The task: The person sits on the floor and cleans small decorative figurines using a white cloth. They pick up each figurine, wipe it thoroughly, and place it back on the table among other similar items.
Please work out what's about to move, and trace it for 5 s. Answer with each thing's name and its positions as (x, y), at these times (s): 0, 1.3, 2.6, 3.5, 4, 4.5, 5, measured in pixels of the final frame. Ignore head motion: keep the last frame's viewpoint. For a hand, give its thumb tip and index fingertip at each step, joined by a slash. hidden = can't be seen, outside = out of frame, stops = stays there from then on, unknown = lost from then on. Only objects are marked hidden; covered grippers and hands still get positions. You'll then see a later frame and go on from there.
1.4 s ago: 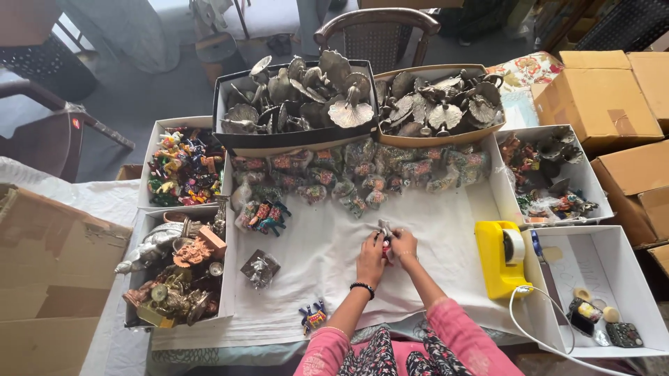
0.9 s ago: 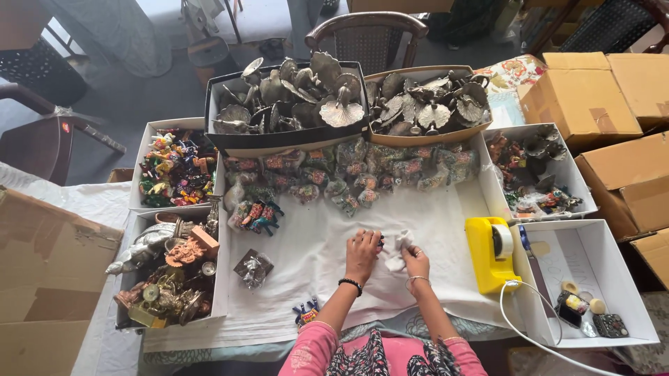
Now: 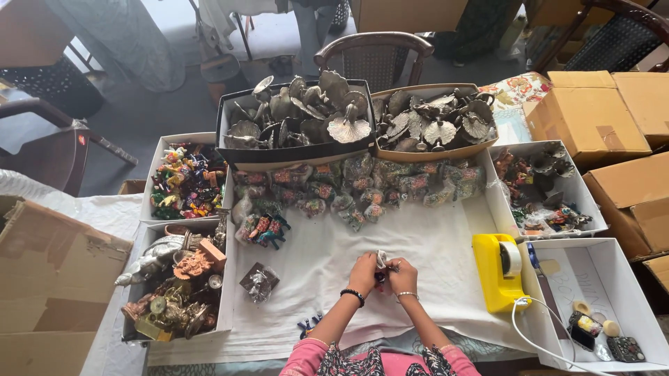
blue and red elephant figurine: (380, 275) (374, 266) (360, 264) (371, 257) (373, 260) (374, 262) (364, 272)
small white cleaning cloth: (383, 258) (381, 256) (370, 258) (398, 219) (369, 260) (374, 237) (366, 245)
left hand: (379, 289)/(377, 262) (365, 269)/(369, 254) (359, 270)/(362, 254) (379, 277)/(360, 241) (362, 268)/(352, 235) (381, 279)/(359, 237) (358, 255)/(374, 255)
right hand: (388, 268)/(385, 261) (385, 256)/(385, 253) (381, 266)/(379, 265) (405, 234)/(408, 224) (365, 266)/(364, 238) (385, 221)/(386, 225) (366, 250)/(367, 246)

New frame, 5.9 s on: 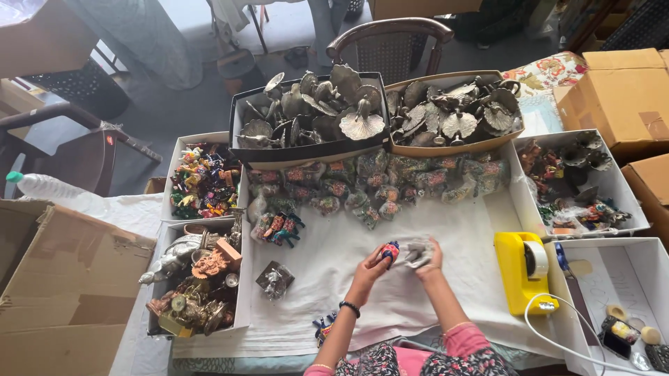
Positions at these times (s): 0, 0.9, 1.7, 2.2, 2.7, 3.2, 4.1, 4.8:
blue and red elephant figurine: (389, 253) (390, 278) (394, 269) (396, 264) (376, 267) (389, 262) (387, 276) (383, 272)
small white cleaning cloth: (414, 254) (383, 258) (384, 267) (414, 247) (387, 243) (394, 244) (387, 257) (384, 254)
left hand: (384, 257)/(383, 244) (402, 287)/(367, 252) (392, 284)/(394, 272) (398, 275)/(396, 270) (384, 271)/(380, 256) (392, 271)/(384, 256) (400, 285)/(373, 250) (394, 285)/(376, 249)
right hand: (431, 233)/(421, 235) (385, 242)/(388, 246) (386, 256)/(388, 258) (409, 232)/(403, 243) (378, 254)/(381, 239) (400, 224)/(397, 236) (392, 236)/(401, 251) (381, 254)/(384, 247)

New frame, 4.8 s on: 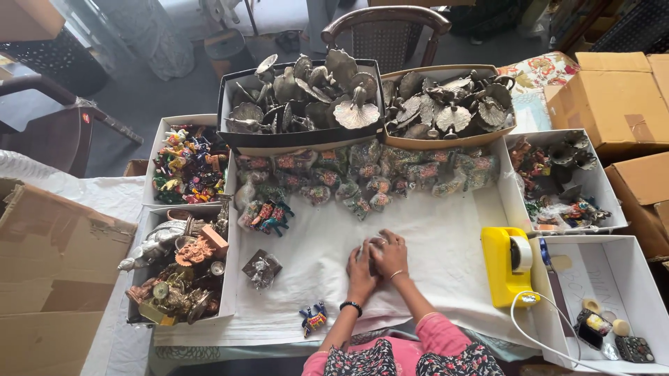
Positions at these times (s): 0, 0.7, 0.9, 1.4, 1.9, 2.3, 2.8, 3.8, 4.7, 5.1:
blue and red elephant figurine: (372, 261) (389, 254) (382, 261) (383, 266) (374, 263) (369, 269) (378, 256) (357, 251) (347, 247) (375, 254)
small white cleaning cloth: (374, 243) (416, 247) (389, 250) (388, 250) (376, 245) (378, 256) (405, 249) (370, 249) (385, 239) (382, 247)
left hand: (382, 275)/(366, 238) (387, 264)/(383, 247) (385, 267)/(383, 251) (377, 267)/(370, 253) (370, 260)/(375, 251) (362, 267)/(362, 267) (382, 271)/(379, 259) (363, 253)/(353, 235) (359, 253)/(353, 241) (380, 262)/(369, 241)
right hand: (372, 243)/(374, 237) (419, 230)/(413, 235) (396, 236)/(392, 232) (392, 230)/(393, 242) (377, 240)/(380, 230) (391, 229)/(389, 246) (425, 228)/(404, 233) (379, 228)/(370, 213) (410, 214)/(402, 206) (387, 213)/(377, 218)

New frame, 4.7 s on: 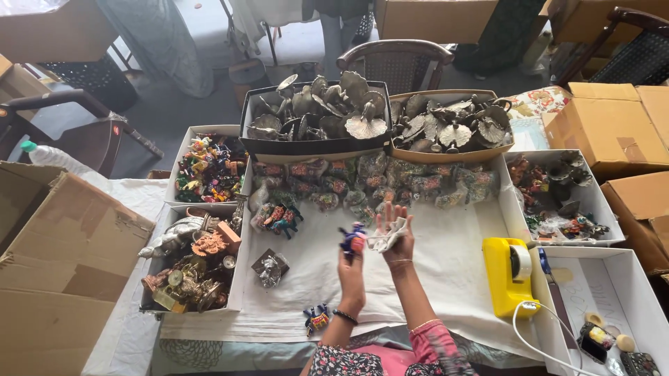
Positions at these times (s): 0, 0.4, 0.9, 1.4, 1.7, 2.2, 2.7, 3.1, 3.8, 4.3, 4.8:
blue and red elephant figurine: (353, 242) (379, 249) (387, 253) (368, 247) (381, 245) (385, 245) (371, 245) (377, 242) (379, 257) (353, 255) (357, 257)
small white cleaning cloth: (389, 237) (386, 247) (378, 239) (378, 245) (389, 246) (412, 239) (378, 241) (390, 241) (375, 238) (363, 236) (371, 246)
left hand: (364, 248)/(358, 238) (383, 256)/(374, 238) (374, 249)/(386, 252) (377, 251)/(362, 234) (382, 257)/(377, 236) (376, 249)/(378, 246) (373, 260)/(373, 250) (381, 250)/(377, 238) (379, 271)/(372, 255) (352, 252)/(348, 251) (355, 258)/(355, 250)
right hand: (412, 215)/(405, 207) (391, 215)/(382, 220) (404, 212)/(391, 211) (380, 217)/(369, 224) (398, 215)/(380, 228) (433, 221)/(425, 228) (384, 222)/(381, 226) (404, 215)/(394, 208) (396, 241)/(377, 240) (395, 227)/(382, 213) (370, 242)/(356, 239)

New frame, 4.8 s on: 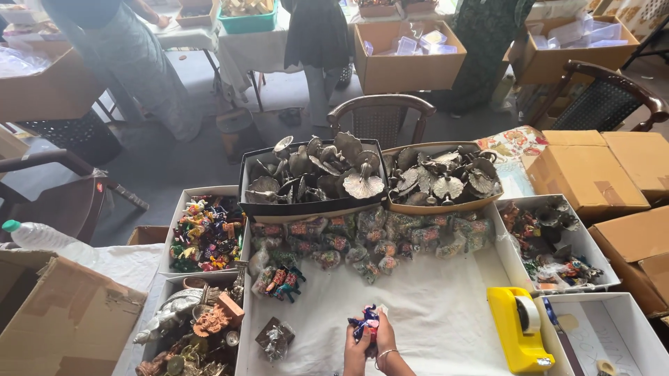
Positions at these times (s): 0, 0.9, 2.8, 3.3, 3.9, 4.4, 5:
blue and red elephant figurine: (366, 325) (367, 301) (395, 348) (392, 345) (387, 346) (390, 323) (369, 318)
small white cleaning cloth: (380, 312) hidden hidden hidden hidden (382, 286) (400, 282)
left hand: (365, 327)/(363, 317) (368, 305)/(372, 302) (391, 344)/(392, 343) (388, 340)/(388, 337) (383, 346)/(385, 341) (391, 323)/(386, 313) (366, 321)/(361, 317)
right hand: (379, 308)/(364, 305) (387, 295)/(373, 312) unknown

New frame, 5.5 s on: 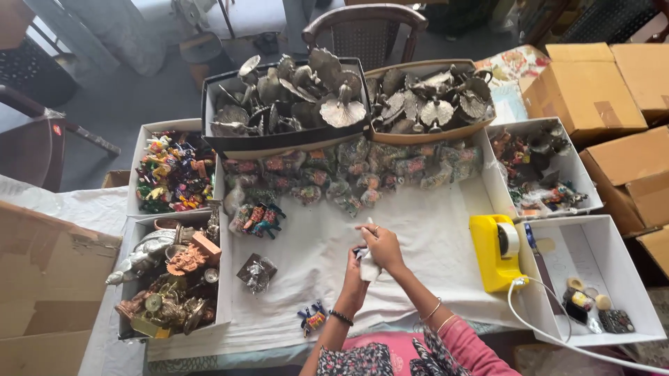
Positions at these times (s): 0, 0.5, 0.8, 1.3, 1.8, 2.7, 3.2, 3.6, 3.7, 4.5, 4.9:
blue and red elephant figurine: (361, 254) (360, 250) (364, 259) (359, 253) (359, 273) (352, 257) (349, 248) (361, 246) (366, 246) (372, 249) (375, 254)
small white cleaning cloth: (369, 266) (363, 289) (366, 282) (374, 269) (352, 256) (345, 250) (347, 274) hidden hidden hidden hidden
left hand: (370, 260)/(368, 243) (360, 252)/(353, 245) (360, 260)/(358, 248) (348, 242)/(365, 245) (346, 254)/(370, 247) (350, 243)/(364, 229) (338, 242)/(351, 238) (367, 251)/(356, 238) (373, 254)/(362, 236) (366, 250)/(365, 240) (370, 256)/(369, 251)
right hand: (365, 228)/(361, 221) (366, 257)/(366, 256) (371, 243)/(363, 250) (374, 262)/(363, 248) (353, 266)/(347, 254) (342, 237)/(342, 216) (351, 278)/(347, 259) (370, 240)/(370, 235) (369, 241)/(369, 236) (374, 259)/(369, 248) (375, 257)/(370, 251)

